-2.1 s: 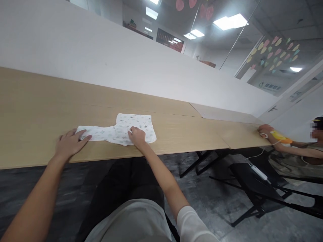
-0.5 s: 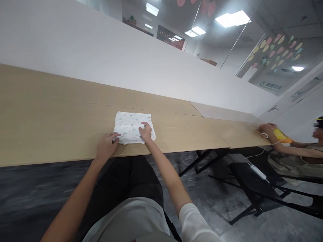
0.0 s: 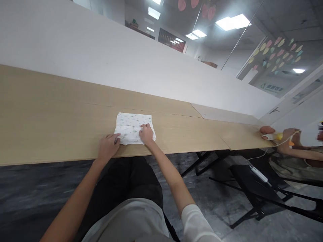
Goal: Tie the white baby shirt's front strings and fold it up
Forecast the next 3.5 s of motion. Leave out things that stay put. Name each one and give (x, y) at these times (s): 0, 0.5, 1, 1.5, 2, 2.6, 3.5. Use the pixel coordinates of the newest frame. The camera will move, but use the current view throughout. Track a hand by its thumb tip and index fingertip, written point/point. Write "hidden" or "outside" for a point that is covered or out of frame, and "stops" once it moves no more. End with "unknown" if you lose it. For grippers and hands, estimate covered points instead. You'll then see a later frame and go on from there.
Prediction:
left hand: (119, 138)/(121, 136) (115, 138)/(120, 136) (115, 137)/(119, 135) (117, 126)/(113, 123) (119, 125)/(115, 121) (119, 127)/(117, 123) (115, 127)/(115, 124)
right hand: (142, 131)/(141, 126) (157, 135)/(150, 135) (158, 136)/(153, 136) (149, 125)/(148, 126) (153, 127)/(153, 122) (153, 127)/(152, 125) (154, 129)/(152, 127)

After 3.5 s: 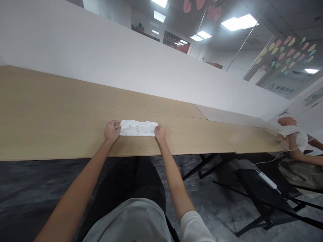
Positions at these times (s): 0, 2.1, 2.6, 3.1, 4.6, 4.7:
white patterned baby shirt: (139, 128) (140, 129) (140, 129) (140, 128) (137, 139) (136, 140)
left hand: (119, 127)/(120, 123) (120, 127)/(122, 126) (121, 127)/(123, 127) (126, 122)/(125, 121) (110, 127)/(107, 123) (102, 126)/(97, 123)

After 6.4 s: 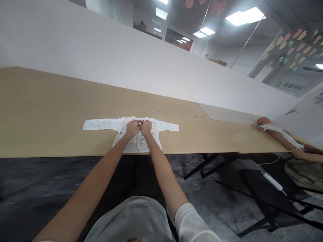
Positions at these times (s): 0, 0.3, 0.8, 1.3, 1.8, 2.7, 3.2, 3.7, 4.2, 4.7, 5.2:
left hand: (138, 125)/(141, 122) (138, 124)/(139, 120) (138, 123)/(140, 120) (138, 123)/(139, 119) (140, 123)/(140, 119) (143, 129)/(143, 123) (138, 128)/(139, 129) stops

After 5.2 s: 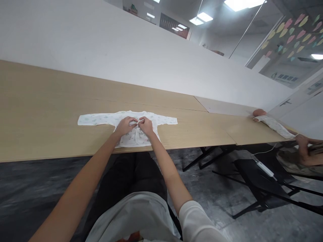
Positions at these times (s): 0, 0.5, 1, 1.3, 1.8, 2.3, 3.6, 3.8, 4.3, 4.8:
left hand: (136, 124)/(138, 123) (137, 127)/(135, 129) (137, 131)/(138, 132) stops
right hand: (140, 124)/(139, 120) (142, 125)/(140, 124) (141, 132)/(139, 131) (141, 131)/(140, 131) (141, 129)/(138, 128) (137, 130)/(136, 127) (140, 131)/(139, 126) (141, 130)/(140, 125) (145, 128)/(143, 124) (137, 113)/(137, 117)

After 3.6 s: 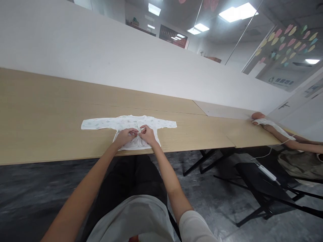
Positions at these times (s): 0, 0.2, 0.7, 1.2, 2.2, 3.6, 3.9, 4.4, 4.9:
right hand: (140, 135)/(140, 129) (141, 134)/(141, 129) (145, 131)/(143, 128) (137, 117)/(137, 121) (142, 121)/(140, 120) (142, 122)/(140, 118) (141, 123)/(140, 119) (142, 122)/(141, 119) (142, 122)/(140, 122)

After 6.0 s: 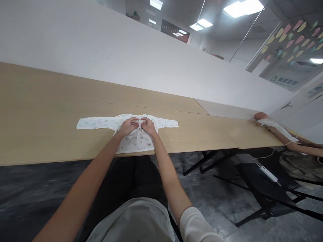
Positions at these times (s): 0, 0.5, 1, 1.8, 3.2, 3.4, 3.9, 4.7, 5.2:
left hand: (138, 126)/(139, 121) (137, 126)/(139, 120) (137, 125)/(138, 119) (137, 125)/(138, 120) (138, 125)/(138, 121) (137, 126)/(138, 121) (135, 123)/(137, 123) (132, 131)/(134, 132) (137, 133)/(139, 133)
right hand: (142, 126)/(140, 120) (141, 124)/(140, 119) (140, 126)/(137, 120) (139, 127)/(137, 121) (140, 126)/(138, 121) (141, 126)/(139, 122) (140, 126)/(138, 125) (137, 129)/(138, 132) (140, 132)/(140, 135)

